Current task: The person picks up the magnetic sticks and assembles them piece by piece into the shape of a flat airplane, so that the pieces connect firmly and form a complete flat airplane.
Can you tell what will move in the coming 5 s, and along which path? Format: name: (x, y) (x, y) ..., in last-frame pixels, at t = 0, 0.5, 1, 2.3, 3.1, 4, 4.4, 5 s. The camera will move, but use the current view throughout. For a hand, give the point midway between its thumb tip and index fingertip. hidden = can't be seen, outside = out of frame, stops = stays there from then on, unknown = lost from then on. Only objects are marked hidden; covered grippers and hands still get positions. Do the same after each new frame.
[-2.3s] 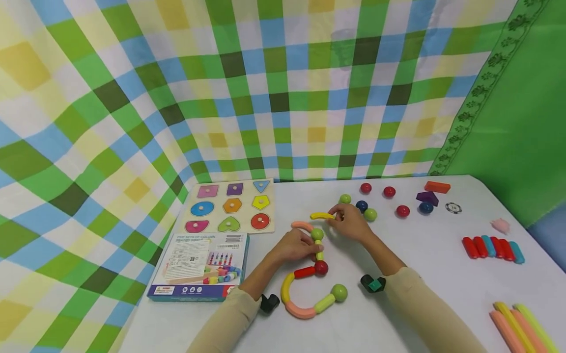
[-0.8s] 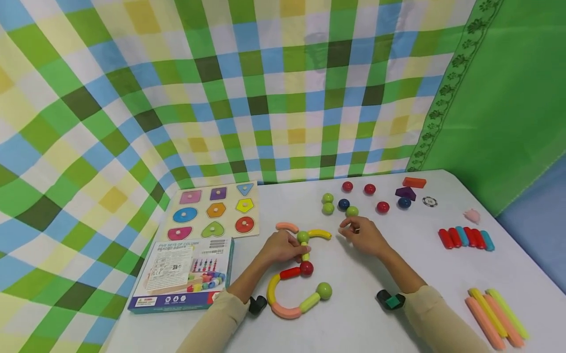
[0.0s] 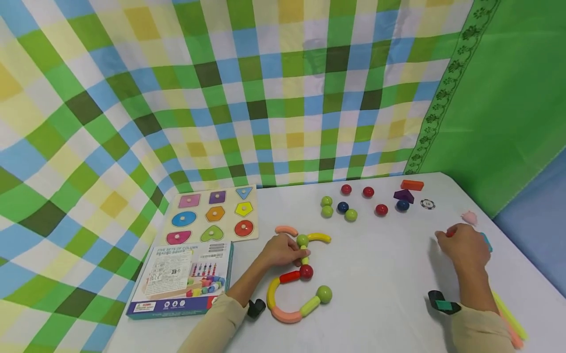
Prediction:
red magnetic ball: (381, 210) (381, 210) (381, 210) (344, 240) (335, 242) stops
left hand: (308, 258) (309, 258) (310, 259) (320, 240) stops
right hand: (448, 236) (448, 244) (428, 228) (347, 244) (340, 243) (336, 294) (335, 308) (401, 244)

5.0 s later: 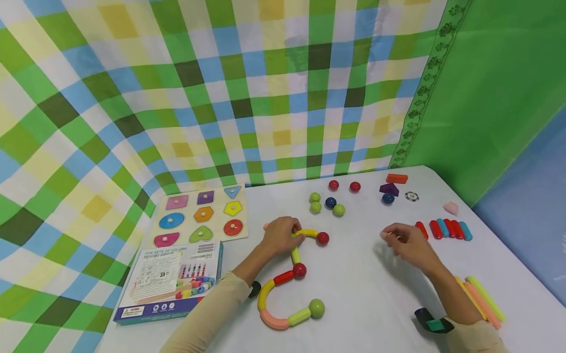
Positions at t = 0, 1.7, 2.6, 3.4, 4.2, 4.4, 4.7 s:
long yellow magnetic stick: (471, 298) hidden hidden (331, 256) (333, 247) stops
right hand: (386, 237) (453, 286) unknown

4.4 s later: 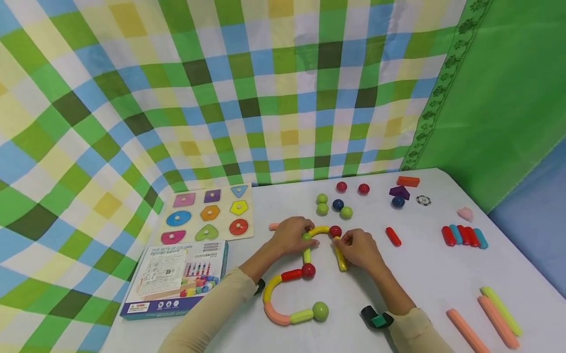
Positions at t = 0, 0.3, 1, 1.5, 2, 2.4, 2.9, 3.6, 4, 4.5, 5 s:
short red magnetic stick: (393, 236) (393, 236) (392, 235) (370, 229) (325, 265) (326, 268) (326, 269) (326, 270) (326, 275) stops
left hand: (320, 237) (321, 236) (321, 236) (321, 237) (321, 237) (320, 239) (311, 272) (307, 276) stops
right hand: (343, 246) (344, 244) (400, 232) (372, 235) (329, 268) (329, 272) (330, 273) (328, 274) (328, 270) (339, 246) (352, 212)

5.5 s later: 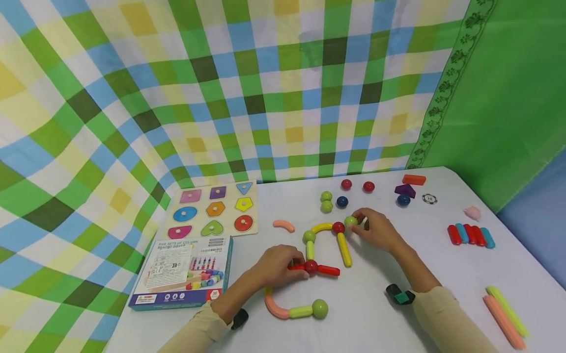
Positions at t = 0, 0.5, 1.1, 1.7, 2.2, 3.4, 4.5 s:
green magnetic ball: (351, 223) (349, 273) (344, 275) (344, 277) (342, 269) stops
left hand: (310, 273) (310, 272) (309, 272) (309, 273) (309, 273) (310, 274) (333, 329)
right hand: (355, 225) (353, 276) (349, 278) (351, 272) (349, 248) (347, 252) (346, 246)

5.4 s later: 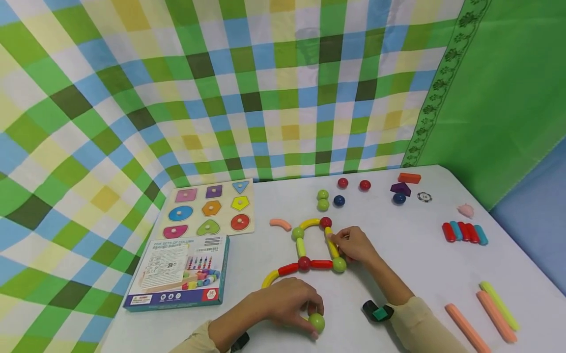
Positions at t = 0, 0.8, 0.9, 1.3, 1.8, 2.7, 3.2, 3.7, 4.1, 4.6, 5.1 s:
long peach magnetic stick: (467, 329) (467, 329) (467, 329) (465, 330) (442, 309) (432, 282) stops
short red magnetic stick: (448, 232) (448, 232) (448, 232) (448, 232) (448, 232) (448, 232) (445, 226) (419, 235) (348, 320) (322, 335) (319, 336)
left hand: (324, 326) (323, 327) (322, 327) (323, 327) (323, 326) (322, 325) (323, 324) (321, 326) (320, 319) stops

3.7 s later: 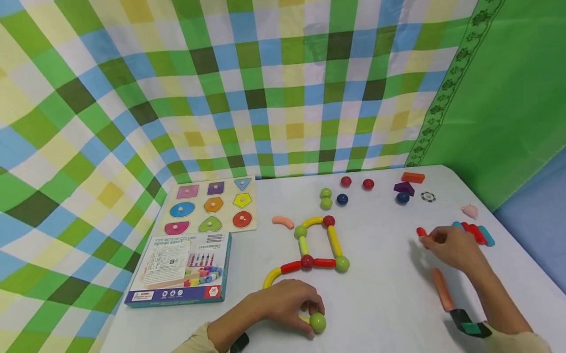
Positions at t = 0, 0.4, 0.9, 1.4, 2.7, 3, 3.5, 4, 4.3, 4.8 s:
short red magnetic stick: (424, 236) (352, 321) (325, 336) (322, 336) (320, 332) (321, 322) stops
dark blue magnetic ball: (342, 199) (342, 199) (342, 199) (342, 199) (349, 232) (345, 296) (334, 343) (324, 344) (322, 345) (318, 349)
left hand: (324, 326) (323, 319) (322, 316) (322, 317) (321, 311) (321, 303) (321, 298) (320, 299) (320, 300) (319, 304)
right hand: (428, 245) (358, 324) (331, 340) (335, 321) (351, 235) (347, 298) (335, 344) (331, 346) (329, 345) (340, 270)

